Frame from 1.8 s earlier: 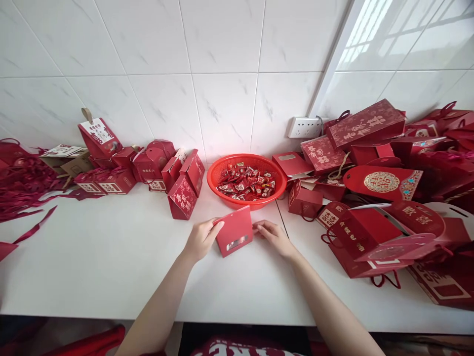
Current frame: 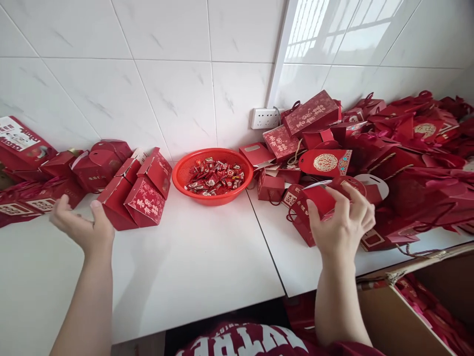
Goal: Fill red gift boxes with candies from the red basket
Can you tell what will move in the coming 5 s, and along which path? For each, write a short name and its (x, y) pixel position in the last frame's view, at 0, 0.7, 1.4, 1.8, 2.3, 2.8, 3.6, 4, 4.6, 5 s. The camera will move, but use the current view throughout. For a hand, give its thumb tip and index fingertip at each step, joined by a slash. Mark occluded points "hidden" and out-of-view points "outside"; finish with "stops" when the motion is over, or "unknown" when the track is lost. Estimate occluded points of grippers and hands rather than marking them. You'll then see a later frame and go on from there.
small red gift box with cord handle: (310, 211) (233, 220) (214, 231) (219, 236) (221, 231) (222, 237) (227, 240) (223, 235) (219, 231) (219, 235)
right hand: (309, 204)/(324, 191) (240, 221)/(237, 227) (226, 239)/(223, 233) (226, 225)/(237, 231) (234, 227)/(241, 236) (231, 224)/(227, 221) (233, 217)/(227, 217) (227, 220)/(222, 212) (225, 252)/(226, 202) (222, 253)/(225, 203)

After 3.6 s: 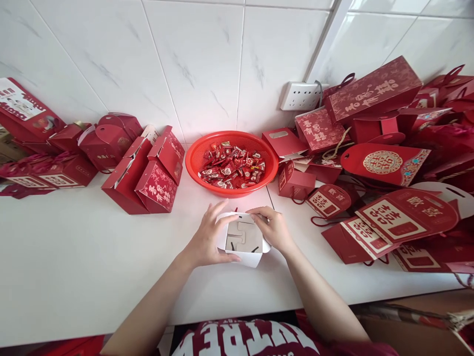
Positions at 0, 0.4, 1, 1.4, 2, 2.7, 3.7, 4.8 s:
small red gift box with cord handle: (243, 238) (240, 233) (234, 228) (234, 233) (230, 222) (228, 224) (231, 224) (241, 234)
left hand: (241, 261)/(237, 217) (238, 254)/(232, 208) (233, 249)/(219, 198) (234, 261)/(221, 204) (231, 240)/(216, 195) (230, 243)/(218, 198) (232, 242)/(220, 197) (237, 252)/(232, 212)
right hand: (254, 215)/(246, 214) (248, 220)/(242, 209) (243, 255)/(245, 197) (238, 254)/(246, 199) (257, 173)/(253, 168) (237, 168)/(241, 169) (230, 177)/(228, 172) (288, 194)/(277, 191)

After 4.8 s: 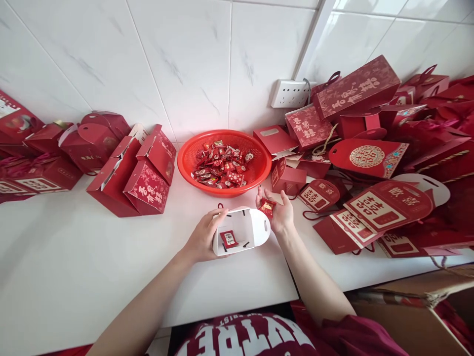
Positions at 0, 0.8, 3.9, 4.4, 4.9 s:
small red gift box with cord handle: (235, 232) hidden (223, 221) (223, 219) (228, 228)
red candy with gold print: (267, 207) (267, 208) (230, 225) stops
right hand: (280, 191)/(269, 189) (272, 198)/(268, 195) unknown

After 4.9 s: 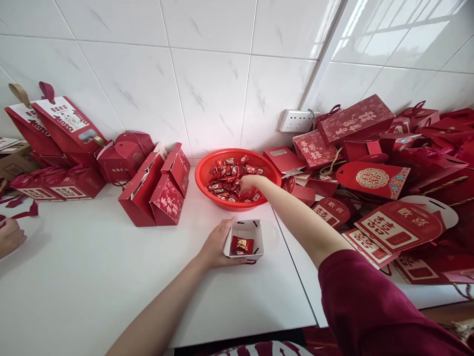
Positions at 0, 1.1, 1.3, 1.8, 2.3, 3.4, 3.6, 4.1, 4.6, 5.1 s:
small red gift box with cord handle: (244, 240) (250, 240) (250, 240) (250, 240) (250, 240) (250, 240) (251, 241) (249, 250) (246, 244) (245, 239)
red candy with round white emblem: hidden (268, 197) (258, 195) (247, 186) (249, 189) (252, 196) (278, 183) (275, 187) (254, 213) (236, 236)
left hand: (245, 262)/(237, 215) (236, 220)/(230, 200) (252, 194)/(255, 202) (251, 185)/(246, 186) (253, 188)/(251, 188) (247, 197)/(245, 201) (246, 212)/(245, 214) (240, 215)/(235, 225) (234, 221)/(226, 225) (228, 229)/(224, 237)
right hand: (239, 193)/(241, 190) (279, 195)/(278, 199) (279, 194)/(271, 199) (250, 190)/(251, 190) (257, 185)/(256, 194) (263, 189)/(261, 187) (280, 181)/(280, 178) (284, 187)/(285, 183) (258, 209)/(249, 205) (263, 210)/(257, 209)

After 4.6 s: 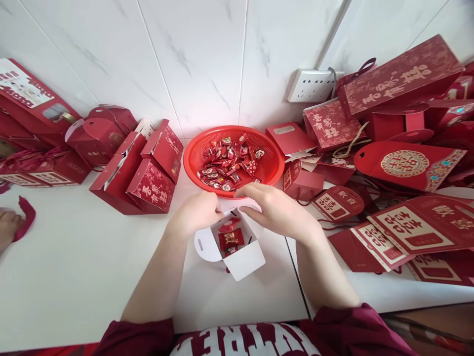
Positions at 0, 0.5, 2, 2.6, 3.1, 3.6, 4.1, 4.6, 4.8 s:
red candy with round white emblem: (243, 210) (224, 232) hidden hidden hidden hidden hidden hidden hidden
left hand: (223, 215)/(212, 221) (216, 224)/(209, 234) (226, 245)/(233, 234) (221, 241)/(205, 210) (225, 240)/(230, 225) (221, 226)/(228, 223) (228, 240)/(224, 208) (222, 242)/(234, 224) (231, 257)/(235, 226)
right hand: (247, 206)/(237, 201) (256, 205)/(249, 203) (252, 257)/(244, 239) (245, 238)/(247, 211) (246, 241)/(240, 235) (247, 244)/(238, 229) (249, 245)/(237, 234) (253, 246)/(240, 235) (254, 244)/(241, 232)

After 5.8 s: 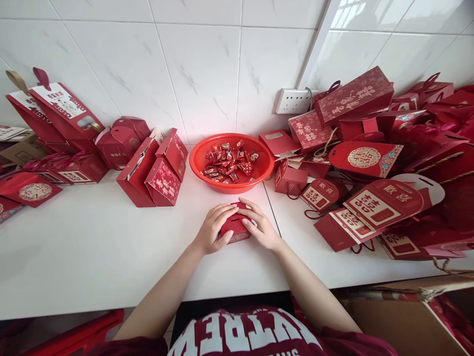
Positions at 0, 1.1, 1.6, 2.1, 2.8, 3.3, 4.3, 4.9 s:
small red gift box with cord handle: (235, 223) (236, 223) (234, 229) (173, 222) (104, 192) (112, 182) stops
left hand: (232, 231)/(239, 209) (234, 230)/(234, 207) (233, 243)/(237, 222) (173, 238)/(171, 217) (121, 197)/(107, 188) (130, 190)/(115, 176) unknown
right hand: (244, 221)/(234, 210) (243, 220)/(235, 206) (241, 224)/(234, 208) (251, 216)/(245, 211) (242, 222)/(235, 222) (241, 220)/(235, 222) (236, 221)/(228, 213) (236, 213)/(237, 200)

